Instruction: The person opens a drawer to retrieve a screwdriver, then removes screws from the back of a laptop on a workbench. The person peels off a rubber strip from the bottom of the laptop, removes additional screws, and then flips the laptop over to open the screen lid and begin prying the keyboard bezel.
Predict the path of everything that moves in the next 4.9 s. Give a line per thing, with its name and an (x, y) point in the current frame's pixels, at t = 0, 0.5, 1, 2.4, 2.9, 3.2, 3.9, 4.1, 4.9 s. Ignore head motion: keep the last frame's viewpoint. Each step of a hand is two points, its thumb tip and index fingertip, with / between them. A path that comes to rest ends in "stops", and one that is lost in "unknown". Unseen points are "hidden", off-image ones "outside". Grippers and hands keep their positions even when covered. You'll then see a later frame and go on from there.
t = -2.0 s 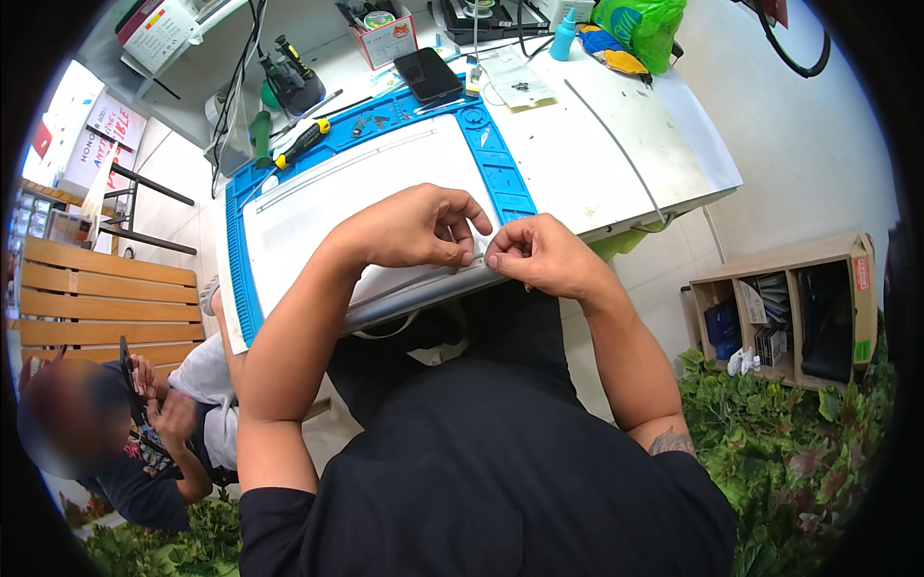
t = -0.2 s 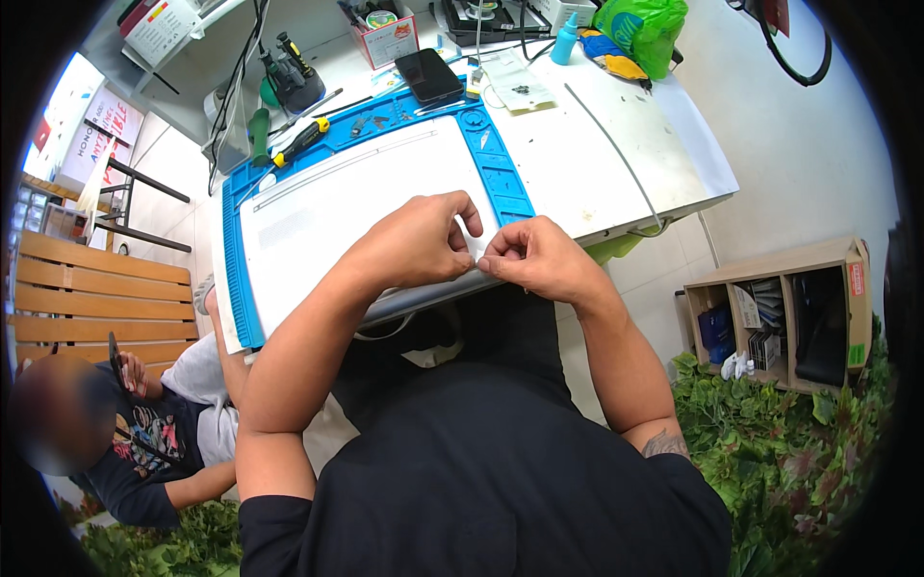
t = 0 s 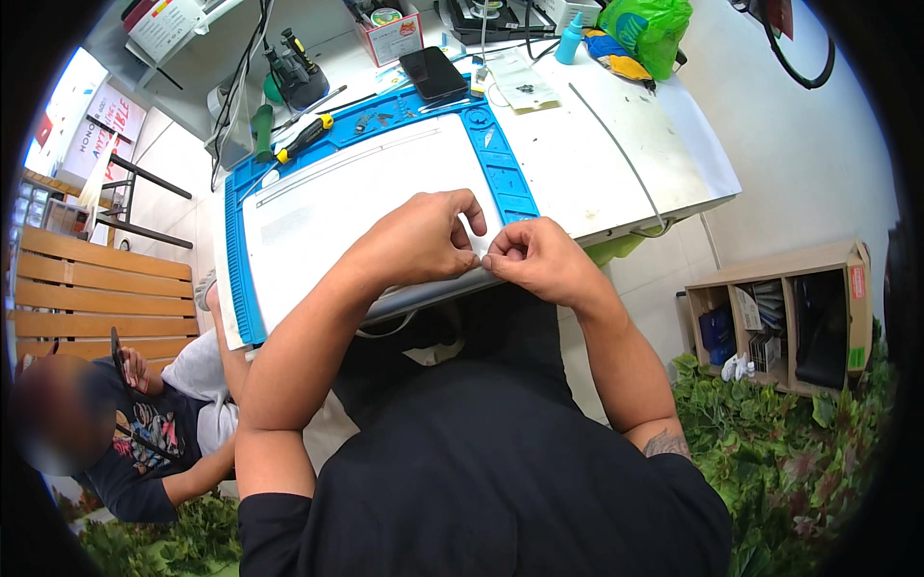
left hand: (469, 258)/(470, 232) (439, 251)/(437, 231) (428, 287)/(424, 276) (399, 290)/(419, 224) (399, 294)/(421, 228) (398, 295)/(417, 211) (399, 268)/(432, 211) (395, 268)/(428, 212) (391, 259)/(422, 209)
right hand: (489, 264)/(498, 271) (489, 264)/(493, 267) (490, 266)/(494, 269) (472, 248)/(475, 257) (480, 242)/(485, 251) (485, 244)/(493, 251) (483, 239)/(488, 248) (481, 239)/(486, 248) (472, 238)/(474, 247)

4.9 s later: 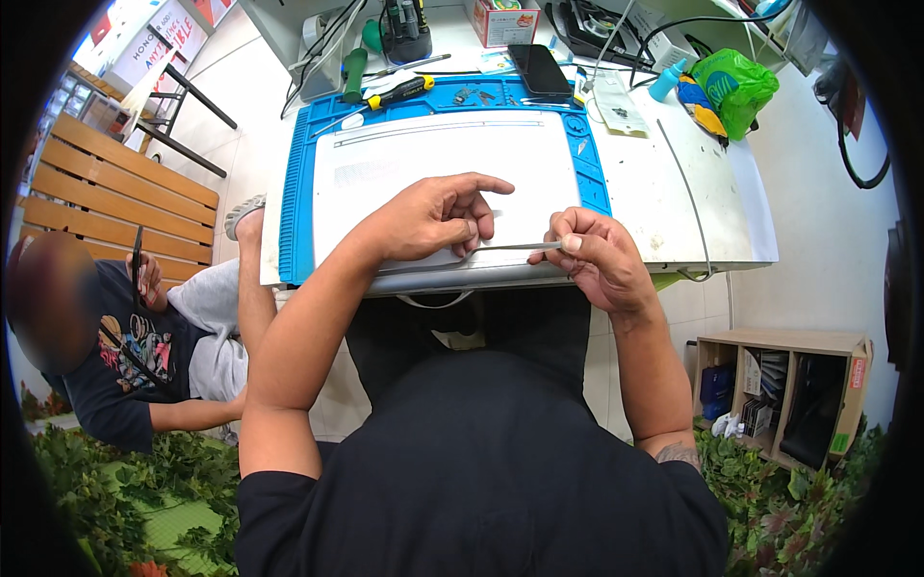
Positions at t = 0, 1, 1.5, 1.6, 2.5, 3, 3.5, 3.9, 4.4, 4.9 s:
long gray rubber strip: (462, 258) (454, 249) (457, 248) (459, 245) (458, 240) (441, 239) (316, 188) (279, 206) (294, 200) (409, 135)
left hand: (470, 234)/(511, 194) (367, 176)/(382, 127) (368, 292)/(371, 260) (367, 291)/(371, 263) (379, 273)/(381, 258) (407, 261)/(409, 245) (308, 210)/(306, 199) (277, 206)/(270, 187) (285, 204)/(288, 171) (412, 154)/(427, 119)
right hand: (564, 235)/(561, 244) (588, 216)/(586, 226) (594, 210)/(595, 219) (591, 208)/(591, 216) (584, 204)/(588, 214) (580, 187)/(583, 195) (543, 205)/(553, 210) (471, 260)/(480, 258) (474, 264)/(484, 260) (543, 232)/(552, 231)

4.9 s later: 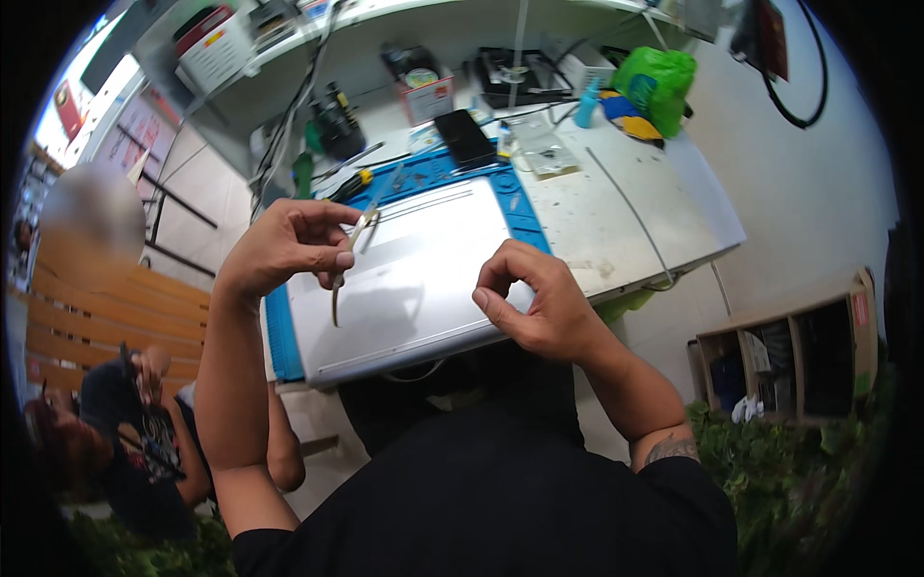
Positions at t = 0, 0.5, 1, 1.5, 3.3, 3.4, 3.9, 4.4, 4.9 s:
long gray rubber strip: (355, 235) (632, 184) (625, 215) (620, 215) (602, 228) stops
yellow and black screwdriver: (346, 189) (346, 189) (346, 189) (346, 189) (346, 189) (344, 192) (322, 168) (220, 339) (261, 369)
left hand: (353, 260)/(363, 222) (635, 176)/(625, 149) (624, 218)/(615, 201) (625, 176)/(610, 179) (331, 216)/(323, 212) (335, 200)/(328, 185) (324, 182)/(317, 154) (253, 344)/(174, 312) (290, 376)/(229, 343)
right hand: (479, 301)/(488, 297) (607, 237)/(601, 220) (608, 268)/(608, 256) (612, 263)/(610, 257) (635, 268)/(638, 265) (645, 263)/(644, 261) (709, 250)/(701, 236) (570, 308)/(556, 305) (452, 310)/(427, 311)

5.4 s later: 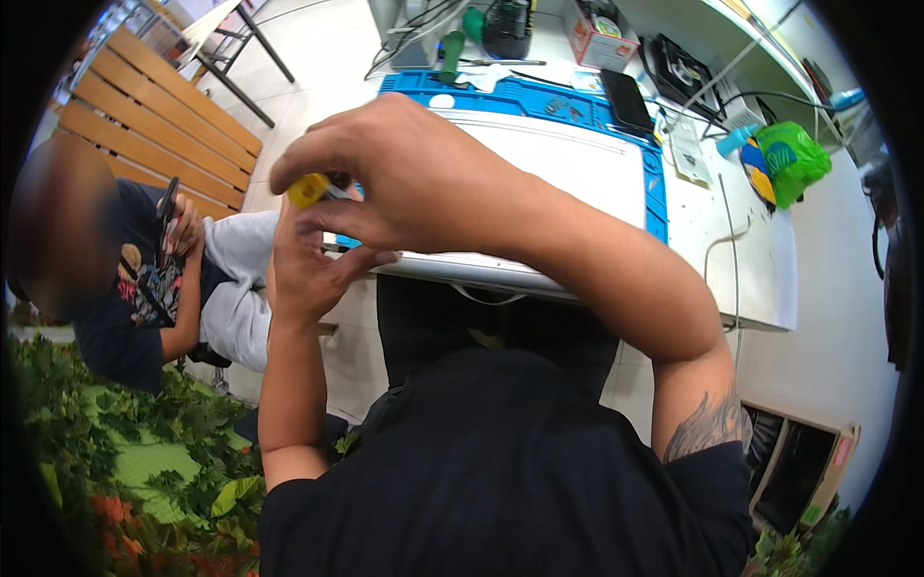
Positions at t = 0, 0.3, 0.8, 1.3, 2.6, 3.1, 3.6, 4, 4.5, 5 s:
yellow and black screwdriver: (329, 199) (327, 191) (323, 179) (315, 207) (269, 199) (345, 173) (468, 193) (508, 218) (525, 213) (508, 217)
tiny laptop screw: hidden hidden hidden hidden (567, 166) (657, 161) hidden hidden hidden hidden
left hand: (384, 243)/(340, 180) (371, 248)/(342, 203) (385, 252)/(371, 217) (368, 244)/(339, 205) (343, 218)/(333, 209) (406, 221)/(399, 206) (495, 248)/(499, 233) (491, 260)/(501, 248) (506, 254)/(503, 228) (499, 256)/(492, 234)
right hand: (326, 215)/(289, 187) (280, 244)/(251, 192) (286, 198)/(277, 168) (296, 225)/(270, 194) (555, 182)/(562, 188) (656, 163)/(654, 159) (569, 189)/(574, 115) (488, 245)/(471, 154) (466, 225)/(456, 171) (456, 223)/(447, 168)

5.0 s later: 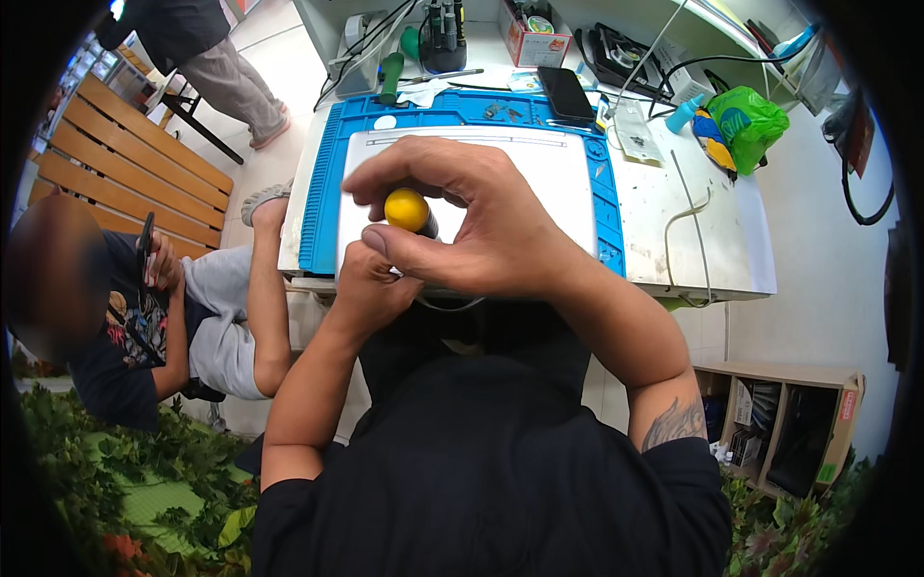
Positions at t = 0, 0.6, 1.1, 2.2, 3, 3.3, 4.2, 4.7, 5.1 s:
yellow and black screwdriver: (416, 221) (383, 186) (284, 146) (415, 101) stops
silver HP laptop: (468, 209) (468, 209) (468, 209) (469, 207) (458, 125) (259, 98) (442, 221) stops
tiny laptop screw: hidden (458, 245) (601, 142) hidden hidden hidden hidden hidden hidden
left hand: (444, 261)/(435, 242) (440, 226)/(428, 214) (323, 190)/(313, 197) (375, 129)/(364, 114) (370, 229)/(382, 172) (267, 214)/(254, 197) (436, 273)/(425, 248) (427, 315)/(439, 298) (414, 301)/(420, 285)
right hand: (374, 233)/(363, 187) (466, 257)/(466, 247) (610, 149)/(600, 140) (574, 301)/(596, 263) (540, 320)/(560, 230) (468, 337)/(484, 263) (539, 315)/(539, 245) (511, 314)/(491, 270) (520, 315)/(503, 291)

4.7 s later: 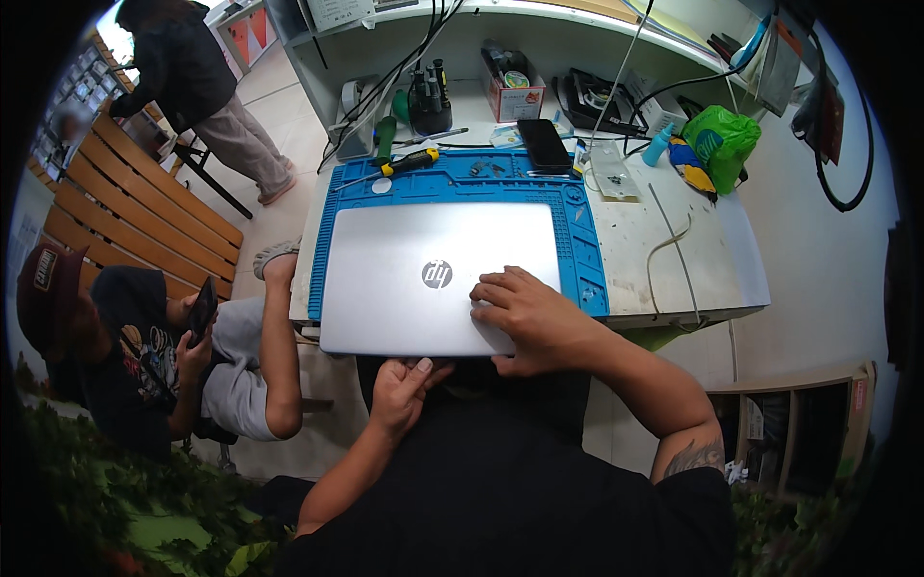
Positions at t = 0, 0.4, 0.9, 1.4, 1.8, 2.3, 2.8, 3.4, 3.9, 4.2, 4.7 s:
silver HP laptop: (437, 277) (434, 273) (432, 271) (446, 241) (452, 214) (458, 207) (470, 197) (445, 228) (448, 233) (448, 228) (455, 227)
left hand: (426, 359)/(437, 343) (413, 347)/(419, 332) (415, 343)/(426, 337) (412, 343)/(420, 334) (410, 345)/(414, 333) (409, 350)/(411, 335) (405, 371)/(416, 368) (328, 224)/(325, 222) (336, 226)/(338, 225) (340, 222)/(344, 221) (326, 229)/(331, 226)
right hand: (502, 355)/(481, 316) (508, 354)/(491, 333) (529, 216)/(492, 189) (514, 142)/(483, 129) (495, 86)/(476, 81) (485, 65)/(469, 61) (587, 106)/(575, 86) (544, 214)/(543, 215) (559, 210)/(555, 213) (569, 214)/(565, 214) (568, 221)/(560, 225)

